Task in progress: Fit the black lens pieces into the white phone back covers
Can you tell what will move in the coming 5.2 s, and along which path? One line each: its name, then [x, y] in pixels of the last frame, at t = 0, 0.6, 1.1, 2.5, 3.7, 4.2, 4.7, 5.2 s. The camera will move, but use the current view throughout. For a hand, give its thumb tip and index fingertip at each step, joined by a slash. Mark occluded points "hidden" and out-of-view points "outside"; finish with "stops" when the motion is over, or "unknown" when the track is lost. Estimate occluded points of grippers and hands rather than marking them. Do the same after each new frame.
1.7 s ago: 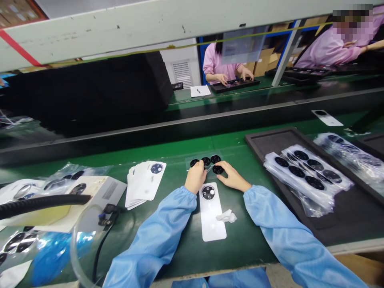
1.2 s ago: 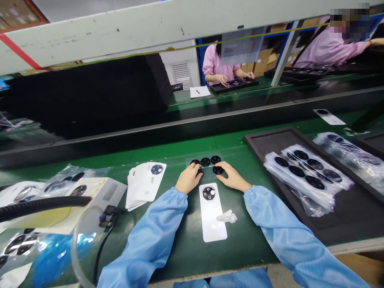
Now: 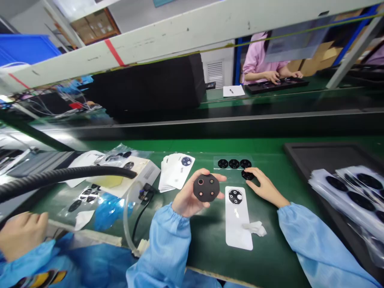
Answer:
black round lens piece: [206, 188] [189, 200] [190, 203] [239, 188] [242, 189] stops
left hand: [193, 182]/[207, 174] [183, 202]/[201, 177] [182, 201]/[204, 178] [237, 204]/[239, 187] [238, 204]/[240, 188] [239, 204]/[241, 186] stops
right hand: [248, 180]/[244, 172] [248, 180]/[244, 171] [248, 180]/[244, 172] [244, 206]/[238, 186] stops

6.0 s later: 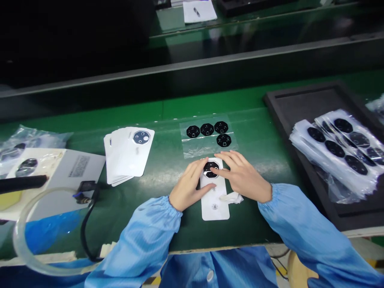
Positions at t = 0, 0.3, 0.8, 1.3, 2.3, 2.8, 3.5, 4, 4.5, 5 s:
black round lens piece: [211, 170] [210, 169] [208, 166] [203, 172] [226, 71] stops
white phone back cover: [214, 190] [214, 190] [208, 185] [202, 197] [238, 77] stops
white phone back cover: [137, 152] [137, 152] [137, 152] [137, 152] [137, 152] [126, 151] [213, 183] [212, 190] [213, 197] [213, 197]
small white wiping cloth: [232, 198] [232, 198] [243, 170] [225, 185] [239, 149] [237, 154] hidden hidden hidden hidden
round blue protective film: [142, 137] [142, 137] [142, 137] [142, 137] [142, 137] [125, 133] [211, 176] stops
left hand: [214, 185]/[210, 158] [215, 185]/[208, 155] [211, 178]/[199, 152] [203, 168]/[202, 166] [191, 102]/[185, 96] [120, 142]/[114, 140] unknown
right hand: [228, 172]/[212, 169] [222, 186]/[212, 173] [233, 177]/[234, 169] [210, 188]/[215, 190] [231, 149]/[228, 142] [227, 154]/[226, 150] [209, 193]/[212, 165] [208, 190]/[216, 166] [211, 190]/[214, 166] [211, 188]/[212, 164]

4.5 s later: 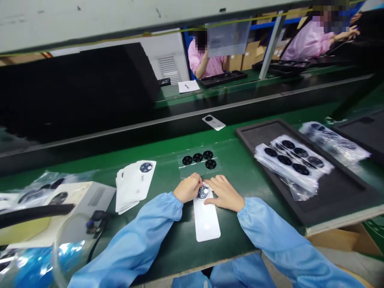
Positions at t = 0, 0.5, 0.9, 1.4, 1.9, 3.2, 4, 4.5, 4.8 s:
white phone back cover: [206, 212] [206, 212] [206, 212] [206, 212] [206, 212] [207, 217] outside outside outside
round blue protective film: [203, 192] [203, 192] [203, 192] [203, 192] [203, 192] [168, 189] stops
left hand: [201, 183]/[202, 185] [200, 186]/[201, 189] [200, 184]/[199, 183] [199, 184]/[200, 186] [198, 190]/[200, 193] [207, 211]/[198, 182] outside unknown

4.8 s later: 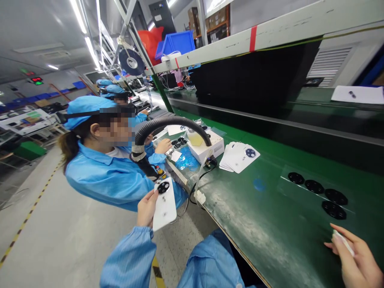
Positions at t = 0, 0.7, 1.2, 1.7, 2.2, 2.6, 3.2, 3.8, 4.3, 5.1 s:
white phone back cover: [164, 204] outside outside outside outside outside outside outside outside outside
left hand: [163, 191]/[161, 191] outside outside [362, 198]/[364, 172] [371, 184]/[356, 165] [371, 175]/[339, 155] outside/[356, 159] outside/[344, 157] outside/[344, 153] outside/[359, 161]

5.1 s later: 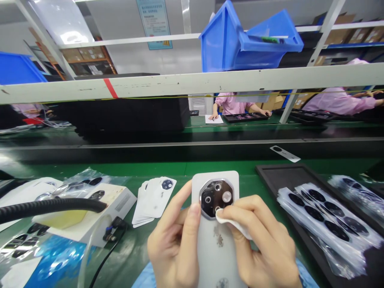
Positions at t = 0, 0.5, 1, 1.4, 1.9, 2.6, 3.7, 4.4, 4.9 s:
white phone back cover: [218, 234] [220, 238] [218, 235] [216, 235] [217, 238] [224, 243] [229, 252] [226, 247] [224, 253]
small white wiping cloth: [235, 224] [261, 233] [228, 222] [248, 219] [259, 226] [234, 220] [274, 240] [247, 228] [274, 242]
left hand: [201, 200]/[193, 184] [202, 196]/[192, 182] [205, 199]/[193, 182] [199, 198]/[189, 181] [200, 197]/[193, 180] [208, 209]/[202, 190] [211, 205]/[202, 186] [210, 207]/[201, 188] [208, 204]/[199, 184]
right hand: [237, 220]/[219, 216] [249, 222]/[239, 227] [243, 221]/[220, 211] [240, 217]/[229, 220] [247, 219]/[238, 223] [238, 216]/[218, 210] [255, 224]/[246, 225] [243, 223]/[229, 222] [255, 228]/[247, 231]

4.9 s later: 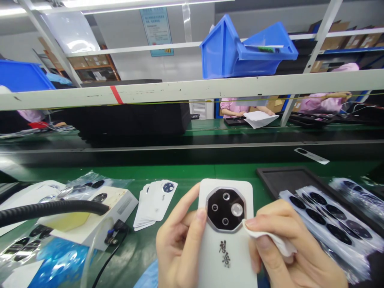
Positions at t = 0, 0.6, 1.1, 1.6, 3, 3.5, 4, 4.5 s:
small white wiping cloth: [271, 238] [240, 235] [239, 232] [278, 247] [252, 233] [272, 240] [267, 248] [238, 241]
left hand: [209, 204]/[200, 186] [212, 211]/[202, 192] [210, 211]/[199, 194] [212, 206]/[205, 189] [210, 208]/[200, 190] [211, 205]/[202, 188] [210, 206]/[200, 189] [208, 209]/[203, 194]
right hand: [253, 226]/[246, 228] [237, 224]/[223, 216] [240, 225]/[224, 226] [256, 234]/[251, 238] [242, 226]/[231, 226] [256, 230]/[249, 232] [251, 234]/[240, 237] [248, 238]/[225, 232]

